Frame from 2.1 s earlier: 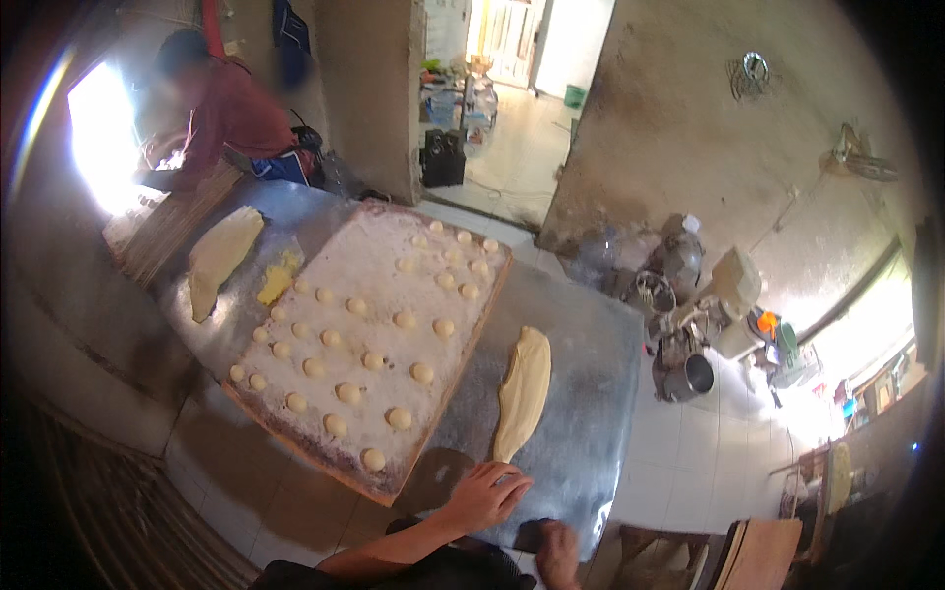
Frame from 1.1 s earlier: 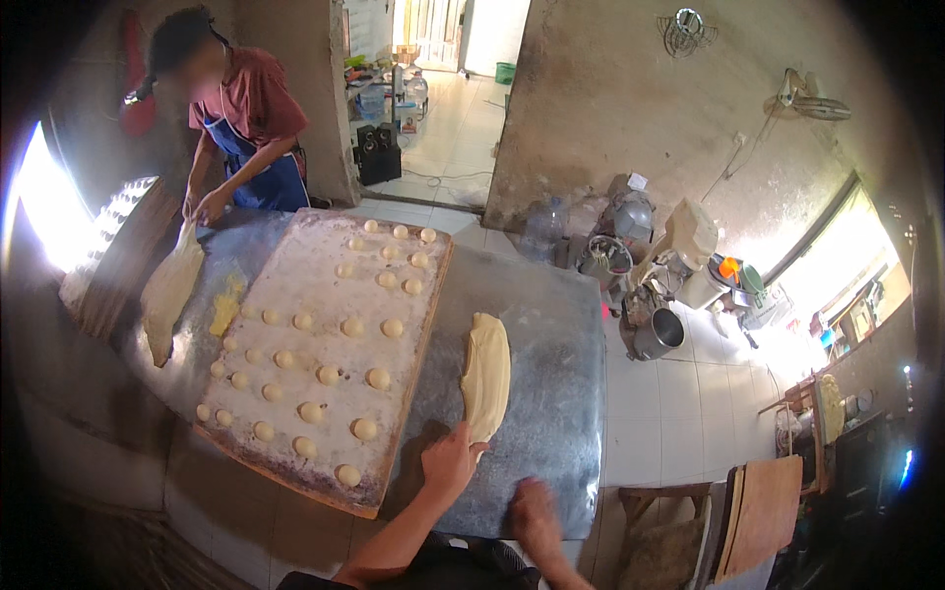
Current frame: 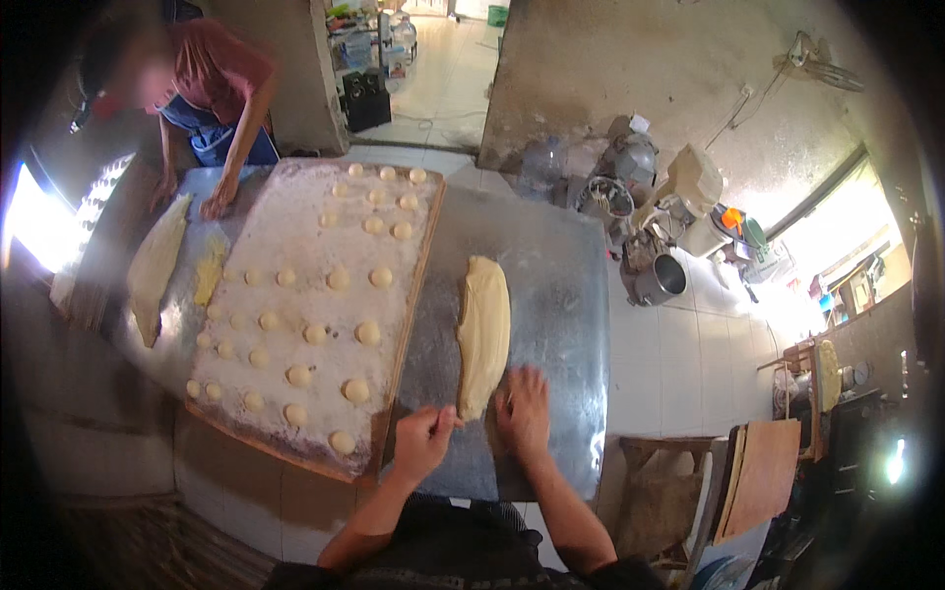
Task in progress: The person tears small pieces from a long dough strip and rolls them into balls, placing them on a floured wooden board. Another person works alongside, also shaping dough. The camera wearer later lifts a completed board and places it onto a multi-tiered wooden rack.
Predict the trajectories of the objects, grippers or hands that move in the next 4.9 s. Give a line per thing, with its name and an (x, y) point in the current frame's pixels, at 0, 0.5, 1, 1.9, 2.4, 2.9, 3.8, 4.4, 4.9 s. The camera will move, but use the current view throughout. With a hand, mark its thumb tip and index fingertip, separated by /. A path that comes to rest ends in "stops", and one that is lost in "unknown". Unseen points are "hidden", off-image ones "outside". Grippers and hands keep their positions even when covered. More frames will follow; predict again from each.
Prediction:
long dough strip: (484, 335) (484, 335) (519, 284) (493, 322) (485, 321) (481, 321) (485, 330) (497, 317) (472, 298)
small dough ball: (523, 409) (545, 412) (314, 148) (300, 218) stops
small dough ball: hidden hidden hidden (537, 427) (547, 418) (521, 453) (519, 439) (535, 390) (277, 218)
left hand: (451, 411)/(455, 424) (466, 411)/(449, 396) (498, 409)/(494, 397) (535, 418)/(514, 424) (510, 425)/(503, 420) (495, 419)/(497, 396) (469, 434)/(481, 428) (495, 405)/(489, 380) (474, 393)/(474, 374)
right hand: (510, 395)/(530, 368) (544, 418)/(563, 404) (301, 173)/(310, 144) (533, 420)/(517, 430) (517, 418)/(537, 394) (510, 434)/(525, 405) (510, 415)/(518, 390) (514, 383)/(524, 379) (332, 244)/(342, 226)

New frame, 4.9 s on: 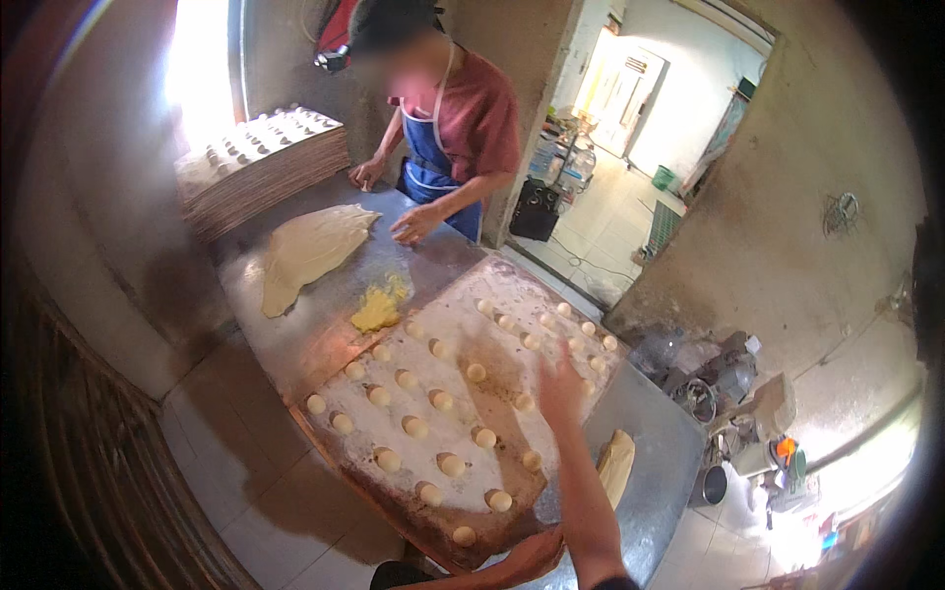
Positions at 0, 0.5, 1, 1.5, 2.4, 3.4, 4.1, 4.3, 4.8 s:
long dough strip: (616, 469) (627, 503) (615, 492) (621, 495) (613, 494) (619, 499) (648, 478) (621, 481) (622, 497)
small dough ball: hidden hidden outside (610, 588) outside (604, 573) (581, 253) (552, 265) (491, 288)
left hand: (572, 540)/(577, 524) outside/(628, 582) (594, 570)/(581, 568) (584, 570)/(598, 564) (583, 536)/(578, 526) (567, 543)/(561, 540) (588, 555)/(591, 546) (577, 546)/(576, 542) outside/(605, 576)
right hand: (556, 373)/(567, 360) (599, 549)/(580, 558) outside (601, 568)/(624, 559) (583, 581)/(605, 573) (598, 558)/(623, 544) (559, 267)/(568, 253) (511, 351)/(532, 331) (602, 563)/(579, 555)

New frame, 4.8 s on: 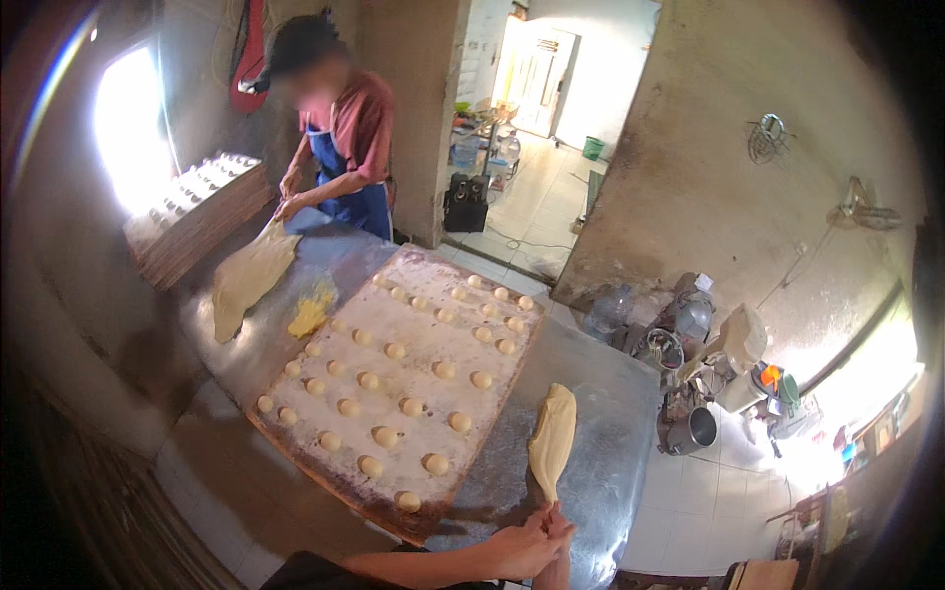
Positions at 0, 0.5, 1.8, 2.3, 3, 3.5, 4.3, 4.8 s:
small dough ball: (555, 524) (560, 564) (577, 514) (586, 535) (532, 280) (483, 283) (430, 287) (430, 287)
left hand: (562, 539)/(569, 519) (562, 507)/(536, 517) (511, 499)/(517, 504) (505, 506)/(514, 512) (541, 500)/(543, 484) (548, 514)/(547, 499) (559, 517)/(548, 518) (566, 534)/(561, 527)
right hand: (569, 509)/(543, 507) (557, 547)/(548, 545) (557, 508)/(578, 489) (565, 511)/(576, 494) (515, 298)/(522, 283) (579, 491)/(564, 504) (570, 550)/(572, 556) (561, 553)/(565, 549)

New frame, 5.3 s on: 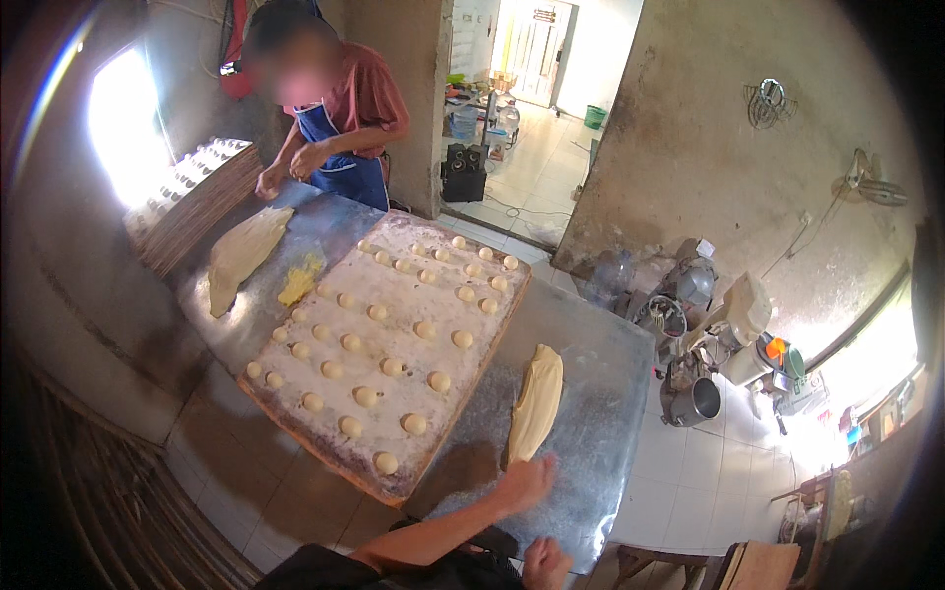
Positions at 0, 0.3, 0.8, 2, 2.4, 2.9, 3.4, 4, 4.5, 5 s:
long dough strip: (536, 404) (540, 398) (540, 403) (544, 397) (553, 375) (539, 398) (540, 393) (540, 401) (539, 398) (539, 406)
small dough ball: (545, 558) (538, 507) (585, 515) (557, 394) (431, 235) stops
small dough ball: hidden hidden hidden hidden hidden (543, 477) (567, 494) (565, 519) (563, 536) (573, 521)
left hand: (556, 461)/(542, 478) (538, 455)/(516, 450) (522, 457)/(512, 454) (536, 474)/(534, 454) (524, 466)/(525, 464) (533, 507)/(545, 490) (571, 475)/(553, 477) (551, 488)/(561, 475) (546, 458)/(533, 466) (528, 472)/(520, 463)
right hand: (553, 532)/(551, 536) (526, 502)/(540, 478) (560, 487)/(586, 472) (540, 385)/(550, 390) (463, 246)/(479, 230) (550, 461)/(528, 466) (554, 484)/(559, 470) (551, 503)/(562, 484) (549, 527)/(554, 520) (547, 503)/(565, 483)

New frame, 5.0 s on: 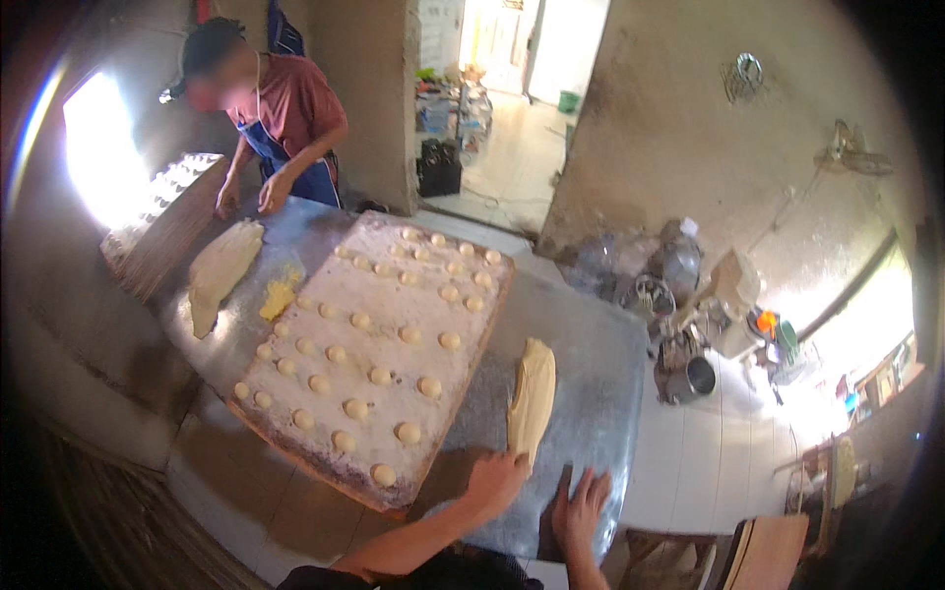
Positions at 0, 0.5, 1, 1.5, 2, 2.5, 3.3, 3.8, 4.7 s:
long dough strip: (532, 401) (528, 402) (535, 401) (539, 392) (536, 375) (530, 399) (529, 401) stops
small dough ball: (577, 513) (534, 514) (564, 482) (552, 419) (447, 322) (369, 244) stops
small dough ball: hidden hidden hidden hidden hidden hidden (543, 495) (581, 515) (568, 549)
left hand: (527, 469)/(518, 461) (515, 454)/(509, 449) (514, 468)/(508, 459) (542, 470)/(537, 451) (528, 455)/(529, 446) (555, 495)/(566, 476) (544, 485)/(551, 477) (518, 476)/(519, 468) (526, 448)/(508, 454)
right hand: (549, 498)/(565, 476) (533, 492)/(554, 464) (551, 466)/(567, 442) (540, 411)/(548, 407) (434, 314)/(451, 294) (542, 469)/(529, 471) (536, 494)/(554, 474) (556, 493)/(578, 468) (555, 518)/(565, 514)

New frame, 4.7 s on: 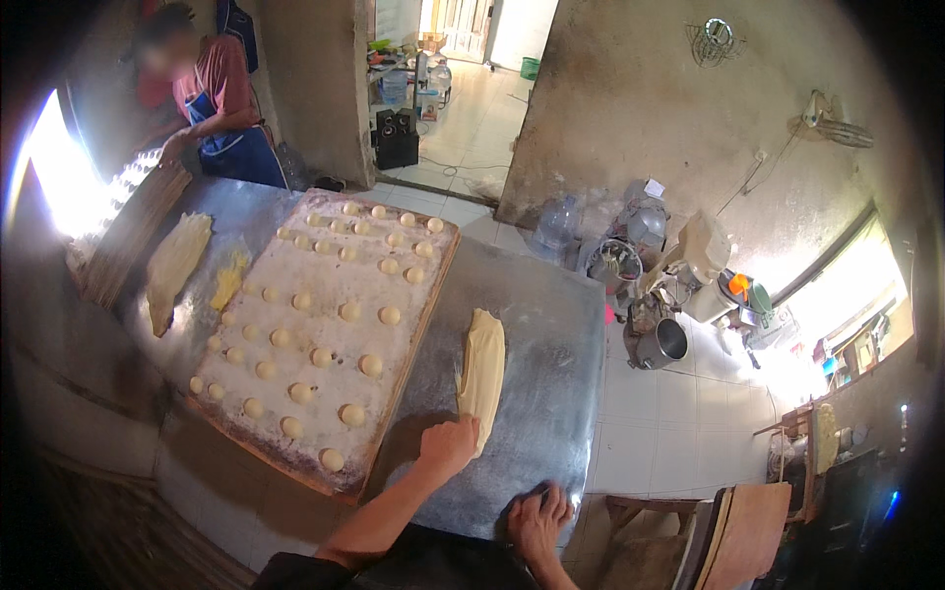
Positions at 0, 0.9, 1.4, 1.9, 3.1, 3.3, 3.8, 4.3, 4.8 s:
long dough strip: (481, 378) (474, 368) (479, 364) (476, 329) (478, 374) (478, 374) (479, 366) stops
small dough ball: (537, 524) (521, 492) (544, 454) (324, 194) stops
small dough ball: hidden hidden hidden hidden (530, 490) (502, 495) (500, 476) (497, 511) (538, 468)
left hand: (482, 421)/(465, 426) (462, 423)/(463, 418) (508, 444)/(505, 422) (506, 439)/(504, 422) (502, 448)/(505, 441) (458, 420)/(464, 411) (505, 436)/(497, 444) (473, 413)/(470, 424) (536, 447)/(521, 460)
right hand: (519, 492)/(530, 488) (505, 469)/(519, 443) (522, 442)/(540, 442) (331, 223)/(348, 194) (516, 469)/(536, 449) (496, 474)/(500, 452) (496, 463)/(493, 469) (492, 501)/(497, 484) (547, 440)/(520, 454)

